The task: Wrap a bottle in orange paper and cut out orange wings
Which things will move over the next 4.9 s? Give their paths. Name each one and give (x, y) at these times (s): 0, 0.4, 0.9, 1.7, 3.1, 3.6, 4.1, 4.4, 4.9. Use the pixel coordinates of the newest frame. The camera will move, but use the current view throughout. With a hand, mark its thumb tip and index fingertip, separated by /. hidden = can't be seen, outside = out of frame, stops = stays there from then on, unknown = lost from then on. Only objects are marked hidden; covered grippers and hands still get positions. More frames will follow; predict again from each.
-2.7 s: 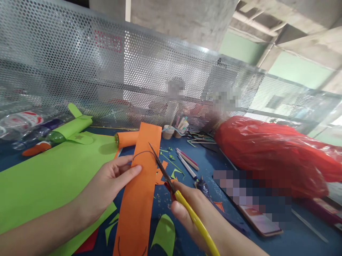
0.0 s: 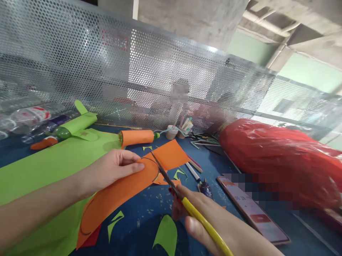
scissors with yellow and red handles: (180, 196) (179, 197) (179, 197) (177, 195) (169, 203) (170, 205) (171, 206) (171, 204) (172, 201)
orange paper wing strip: (122, 188) (120, 194) (119, 194) (118, 187) (113, 166) (111, 170) (115, 174) (117, 175) (120, 167)
left hand: (148, 164)/(149, 170) (149, 168)/(151, 175) (149, 168)/(152, 174) (142, 164)/(140, 159) (144, 164)/(142, 177) (148, 171)/(149, 180) (150, 175)/(153, 184) (150, 174)/(153, 182) (149, 170)/(150, 177)
right hand: (181, 219)/(171, 209) (180, 220)/(171, 213) (183, 214)/(168, 209) (177, 206)/(183, 218) (171, 224)/(165, 223) unknown

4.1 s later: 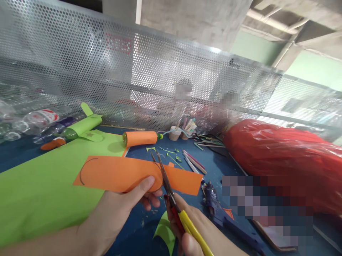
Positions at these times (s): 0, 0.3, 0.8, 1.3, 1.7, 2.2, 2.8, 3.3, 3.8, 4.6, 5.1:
scissors with yellow and red handles: (176, 207) (175, 204) (177, 202) (177, 201) (177, 202) (180, 198) (178, 196) (192, 179) (196, 175) (186, 182) (179, 193)
orange paper wing strip: (121, 174) (122, 175) (125, 167) (125, 164) (128, 163) (133, 154) (135, 155) (151, 175) (152, 167) (146, 237) (156, 202)
left hand: (155, 175)/(157, 185) (155, 174)/(157, 182) (153, 171)/(154, 178) (153, 170)/(155, 177) (153, 169)/(153, 176) (147, 161)/(153, 171) (148, 160)/(153, 169) (162, 181)/(169, 188) (143, 156)/(144, 154) (168, 212)/(171, 210) (156, 169)/(162, 173)
right hand: (178, 237)/(167, 221) (179, 232)/(172, 221) (178, 218)/(165, 213) (179, 217)/(169, 222) (179, 216)/(174, 223) (181, 209)/(179, 219) (176, 204)/(175, 216) (167, 199)/(180, 196) (180, 185)/(187, 182) (173, 199)/(176, 194) (184, 197)/(178, 229)

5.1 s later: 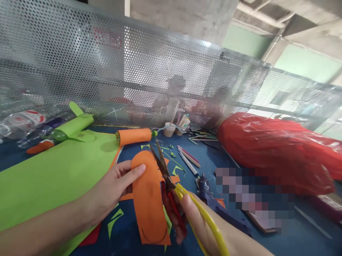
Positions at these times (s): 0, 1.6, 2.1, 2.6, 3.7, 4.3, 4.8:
scissors with yellow and red handles: (172, 187) (169, 196) (169, 196) (168, 195) (188, 171) (194, 169) (179, 178)
orange paper wing strip: (149, 198) (150, 208) (151, 209) (150, 209) (148, 193) (151, 197) (140, 202)
left hand: (148, 165)/(155, 169) (152, 169)/(154, 172) (151, 169)/(154, 172) (150, 168)/(155, 169) (142, 161)/(141, 152) (158, 191)/(158, 186) (151, 169)/(155, 172)
right hand: (176, 191)/(172, 222) (166, 217)/(158, 211) (164, 220)/(155, 209) (163, 219)/(154, 206) (172, 188)/(177, 182) (171, 176)/(180, 175) (180, 181)/(166, 198)

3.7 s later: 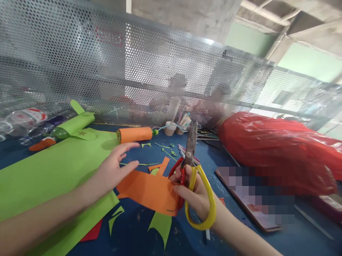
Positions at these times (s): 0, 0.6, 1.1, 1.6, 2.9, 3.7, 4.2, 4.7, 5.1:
scissors with yellow and red handles: (189, 169) (195, 168) (181, 177) (170, 193) (169, 195) (168, 194) (168, 197) stops
orange paper wing strip: (149, 191) (152, 194) (141, 199) (141, 202) (134, 204) (138, 204) (147, 210) (149, 208) (150, 208)
left hand: (143, 159)/(142, 150) (159, 189)/(159, 183) (153, 167)/(156, 170) (151, 166)/(155, 176) (149, 165)/(152, 180) (151, 169)/(151, 172) (154, 172)/(154, 179) stops
right hand: (173, 186)/(178, 180) (172, 174)/(181, 173) (181, 179)/(167, 196) (171, 220)/(165, 214) (170, 221)/(163, 211) (173, 218)/(167, 217) (173, 219)/(161, 218) (172, 218)/(167, 218) (172, 217)/(170, 217)

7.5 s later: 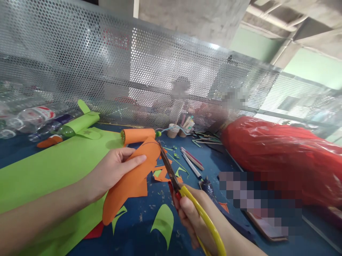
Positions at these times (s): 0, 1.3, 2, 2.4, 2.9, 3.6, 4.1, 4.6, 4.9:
scissors with yellow and red handles: (177, 187) (179, 188) (180, 189) (178, 192) (179, 187) (175, 195) (175, 195) (176, 193) (177, 191)
orange paper wing strip: (130, 178) (127, 180) (122, 175) (115, 178) (131, 172) (114, 160) (107, 168) (107, 167) (111, 161)
left hand: (148, 156)/(152, 158) (149, 159)/(152, 167) (145, 163)/(143, 170) (138, 163)/(142, 160) (170, 207)/(164, 217) (143, 158)/(145, 168) (144, 167)/(148, 174) (146, 166)/(151, 177) (145, 165)/(150, 173)
right hand: (177, 193)/(177, 207) (186, 205)/(183, 215) (184, 206)/(181, 211) (180, 208)/(181, 215) (182, 192)/(183, 212) (182, 224)/(174, 220) (181, 223)/(168, 224) (180, 214)/(173, 211) (183, 207)/(174, 208)

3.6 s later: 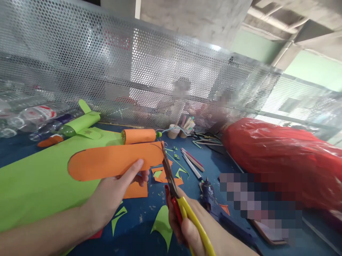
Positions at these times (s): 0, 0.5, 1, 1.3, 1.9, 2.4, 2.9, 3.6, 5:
orange paper wing strip: (115, 161) (107, 168) (107, 167) (111, 161) (117, 152) (128, 149) (132, 149) (130, 147) (134, 149)
left hand: (144, 159)/(145, 168) (145, 167)/(149, 175) (146, 166)/(151, 178) (146, 166)/(151, 174) (142, 162)/(147, 165) (141, 156)/(144, 159) (140, 153)/(144, 158) (140, 154)/(146, 157) (147, 162)/(153, 167)
right hand: (183, 226)/(175, 222) (182, 225)/(168, 225) (181, 216)/(174, 213) (184, 209)/(175, 209) (183, 212)/(176, 212) (182, 213)/(177, 214) (179, 213)/(175, 214) (176, 212)/(180, 217) (179, 200)/(182, 215)

